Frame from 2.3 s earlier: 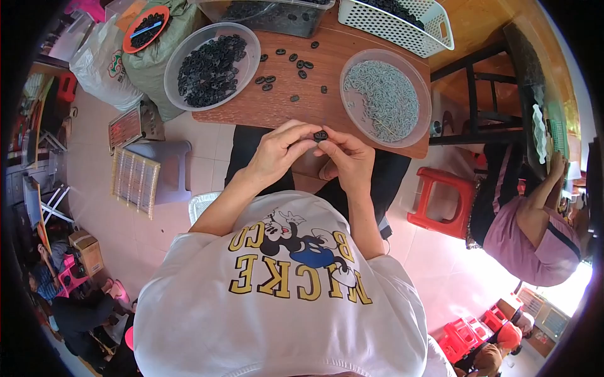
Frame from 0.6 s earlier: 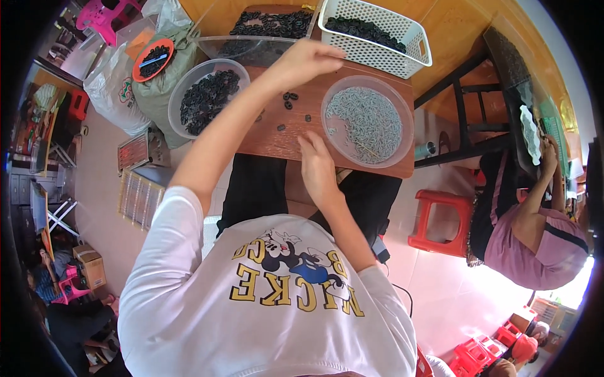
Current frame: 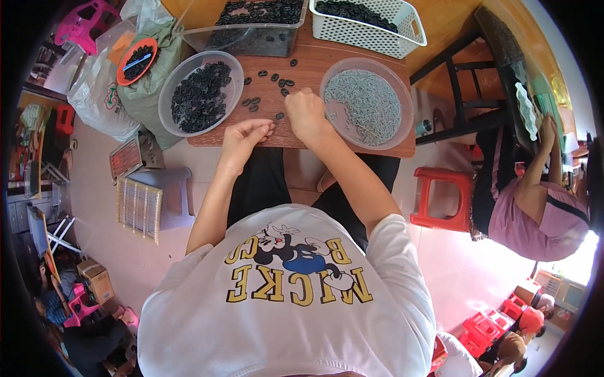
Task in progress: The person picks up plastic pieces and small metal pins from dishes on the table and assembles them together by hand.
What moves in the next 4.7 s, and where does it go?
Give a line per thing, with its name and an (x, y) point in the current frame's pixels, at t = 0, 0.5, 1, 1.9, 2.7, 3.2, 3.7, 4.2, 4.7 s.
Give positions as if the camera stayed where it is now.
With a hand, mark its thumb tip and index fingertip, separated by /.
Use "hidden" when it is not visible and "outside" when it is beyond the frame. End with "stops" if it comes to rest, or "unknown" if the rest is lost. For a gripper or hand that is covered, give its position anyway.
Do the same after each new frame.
small black plastic insert: (296, 113) (287, 121) (317, 154) (358, 168) (341, 142) (302, 140) (302, 148) (298, 149) (303, 153)
small metal pin: hidden hidden hidden hidden (322, 135) (299, 138) hidden hidden hidden
left hand: (266, 127)/(271, 122) (280, 125)/(284, 122) (306, 150)/(310, 151) (336, 118)/(333, 116) (313, 134)/(318, 130) (290, 139)/(293, 129) (290, 146)/(292, 135) (288, 150)/(290, 140) (295, 153)/(296, 139)
right hand: (298, 106)/(298, 104) (295, 122)/(292, 114) (321, 160)/(323, 145) (359, 172)/(357, 168) (342, 148)/(343, 136) (305, 146)/(306, 138) (305, 156)/(307, 149) (302, 155)/(302, 148) (304, 160)/(304, 155)

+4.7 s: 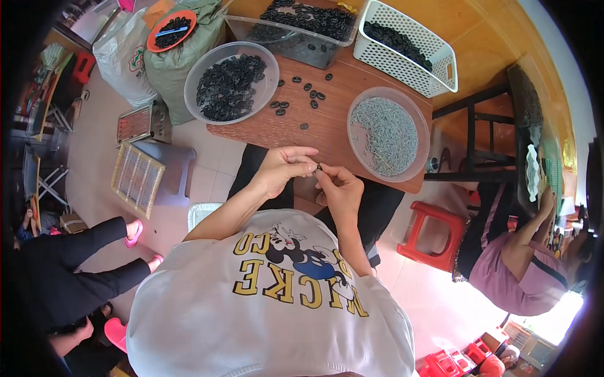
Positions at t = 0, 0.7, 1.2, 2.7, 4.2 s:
small black plastic insert: (319, 168) (325, 163) (323, 150) (320, 155) hidden
black oval plastic shell: (280, 112) (299, 129) (314, 143) (319, 151) hidden
small metal pin: hidden (322, 166) (320, 153) hidden hidden
left hand: (312, 166)/(315, 153) (280, 124)/(284, 114) (307, 145)/(313, 135) (313, 163)/(319, 145) (339, 146)/(342, 143)
right hand: (318, 174)/(319, 170) (327, 168)/(328, 164) (324, 156)/(326, 150) (322, 161)/(323, 146) (327, 189)/(330, 178)

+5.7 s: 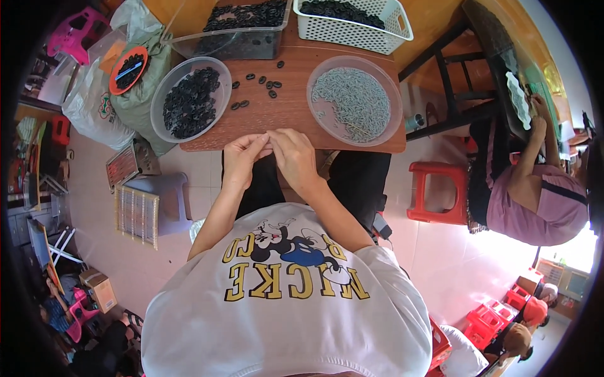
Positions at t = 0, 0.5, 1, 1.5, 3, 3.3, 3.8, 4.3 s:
small black plastic insert: hidden hidden (288, 142) (330, 151) (355, 149) (348, 141) (332, 140) (330, 143)
small metal pin: hidden hidden hidden hidden (347, 121) (339, 137) (328, 138) hidden
left hand: (263, 135)/(268, 136) (265, 138)/(269, 138) (283, 142)/(285, 139) (317, 142)/(318, 138) (341, 121)/(343, 118) (330, 131)/(334, 126) (319, 137)/(322, 132) (321, 141)/(323, 133)
right hand: (276, 141)/(273, 132) (280, 149)/(279, 130) (294, 144)/(293, 140) (330, 155)/(329, 152) (356, 153)/(356, 146) (348, 147)/(350, 138) (336, 146)/(337, 137) (332, 148)/(333, 142)

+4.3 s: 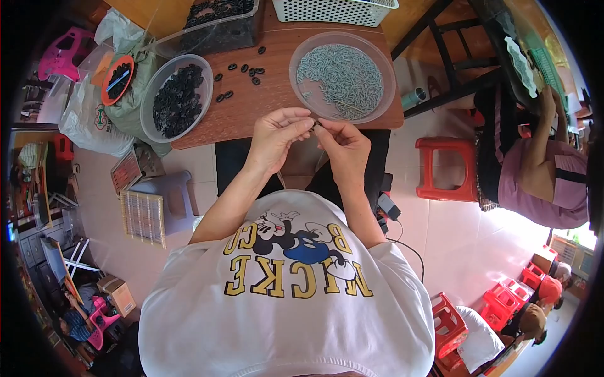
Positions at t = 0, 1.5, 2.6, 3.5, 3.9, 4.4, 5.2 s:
small black plastic insert: (315, 123) (289, 126) (277, 120) (277, 128) (276, 130) hidden hidden
black oval plastic shell: (228, 94) (241, 100) (274, 115) (274, 125) (273, 127) (283, 126) hidden
left hand: (306, 123)/(308, 114) (238, 102)/(238, 87) (267, 121)/(273, 113) (271, 137)/(273, 119) (268, 138)/(270, 120) (276, 131)/(279, 123) (231, 23)/(231, 16)
right hand: (318, 129)/(319, 123) (292, 130)/(292, 123) (281, 122)/(282, 117) (279, 134)/(278, 116) (279, 135)/(278, 122) (284, 134)/(285, 118) (309, 159)/(307, 150)

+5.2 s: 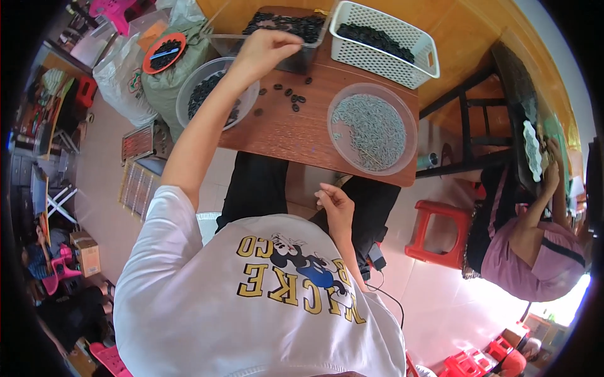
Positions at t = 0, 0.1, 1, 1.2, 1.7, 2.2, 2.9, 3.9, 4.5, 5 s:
small black plastic insert: hidden hidden hidden hidden (307, 127) (308, 128) (311, 193) (344, 182) (316, 154) (311, 155)
small metal pin: hidden hidden hidden hidden hidden hidden hidden (348, 152) (311, 152) hidden
left hand: (297, 48)/(298, 41) (250, 62)/(251, 61) (231, 98)/(231, 93) (279, 119)/(280, 112) (271, 129)/(279, 117) (262, 148)/(266, 137) (327, 142)/(332, 135) (343, 153)/(344, 152) (303, 150)/(309, 145) (301, 152)/(305, 145)
right hand: (321, 194)/(321, 185) (320, 197)/(320, 190) (320, 199)/(318, 194) (315, 195)/(313, 189) (311, 157)/(311, 148) (313, 137)/(314, 129) (316, 191)/(313, 187) (348, 183)/(345, 177) (321, 158)/(319, 151) (314, 161)/(315, 155)

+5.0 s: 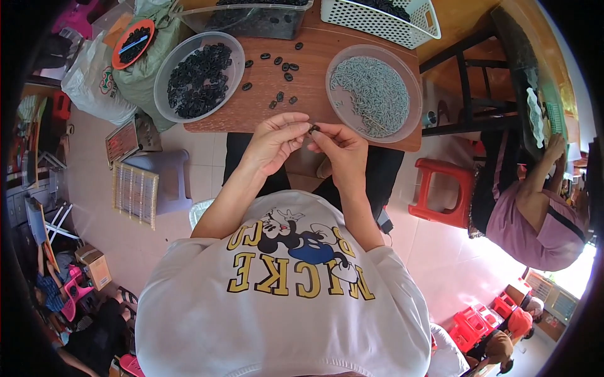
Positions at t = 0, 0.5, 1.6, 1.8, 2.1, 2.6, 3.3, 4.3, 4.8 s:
black oval plastic shell: (288, 77) (288, 77) (288, 77) (288, 77) (288, 77) (296, 89) (310, 111) (313, 119) (313, 125)
small black plastic insert: (313, 128) (315, 130) (308, 135) (310, 137) (322, 137) (330, 137) (315, 119) (313, 123) (313, 127)
left hand: (301, 126)/(304, 117) (303, 127)/(306, 120) (301, 134)/(303, 124) (302, 134)/(304, 124) (295, 112)/(296, 104) (287, 79)/(293, 68) (301, 114)/(305, 105) (307, 131)/(312, 113) (304, 136)/(313, 119)

